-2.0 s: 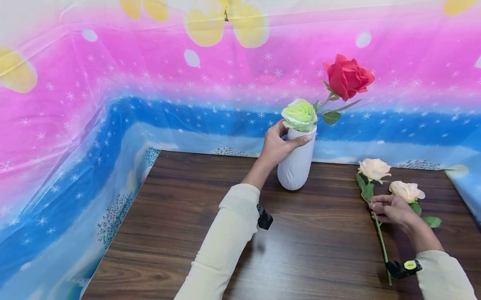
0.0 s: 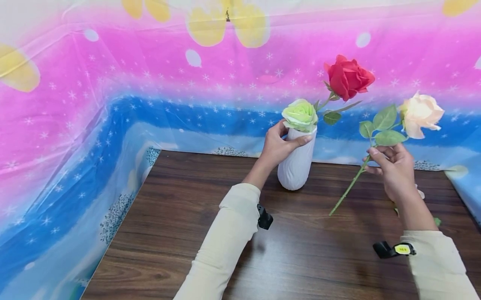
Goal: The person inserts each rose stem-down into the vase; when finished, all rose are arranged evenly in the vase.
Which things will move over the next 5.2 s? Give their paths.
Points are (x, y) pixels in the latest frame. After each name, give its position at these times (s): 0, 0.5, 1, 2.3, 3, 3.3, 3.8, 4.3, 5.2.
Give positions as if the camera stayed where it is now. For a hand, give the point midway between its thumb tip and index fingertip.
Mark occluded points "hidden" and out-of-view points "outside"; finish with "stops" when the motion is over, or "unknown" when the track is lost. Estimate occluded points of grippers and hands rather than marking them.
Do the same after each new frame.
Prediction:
peach rose: (384, 140) (389, 121) (393, 105) (431, 56) (408, 62) (388, 72) (359, 84) (344, 89) (345, 113)
right hand: (361, 146) (360, 131) (360, 122) (400, 64) (372, 72) (345, 84) (315, 104) (306, 113) (308, 126)

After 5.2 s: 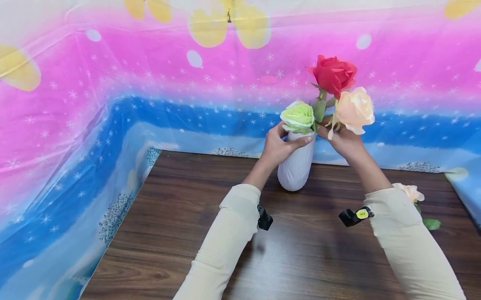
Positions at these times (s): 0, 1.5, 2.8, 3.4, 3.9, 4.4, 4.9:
peach rose: (417, 206) (417, 206) (409, 217) (409, 218) (409, 217) (407, 213) (405, 198)
right hand: (308, 127) (362, 170) (399, 214) (399, 215) (400, 216) (395, 209) (391, 194)

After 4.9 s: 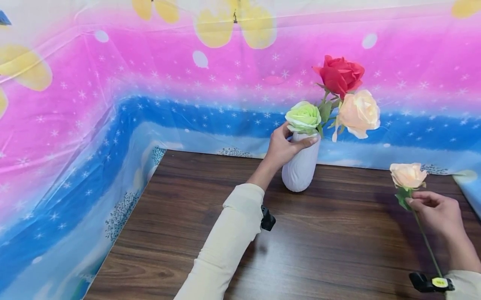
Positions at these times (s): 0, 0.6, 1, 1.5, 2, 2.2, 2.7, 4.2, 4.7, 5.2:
peach rose: (411, 201) (414, 182) (425, 168) (426, 156) (424, 142) (422, 132) (419, 117) (442, 77) (427, 78) (385, 92)
right hand: (397, 196) (399, 180) (408, 169) (408, 160) (405, 148) (401, 140) (404, 116) (449, 68) (420, 70) unknown

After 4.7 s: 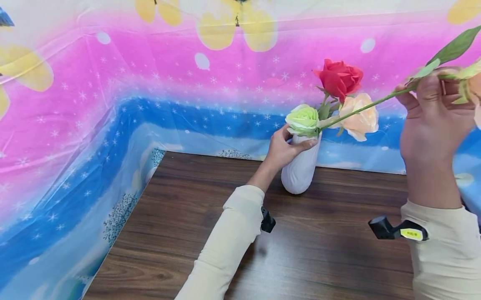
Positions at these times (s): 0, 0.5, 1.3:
peach rose: (425, 82) (384, 95) (339, 110)

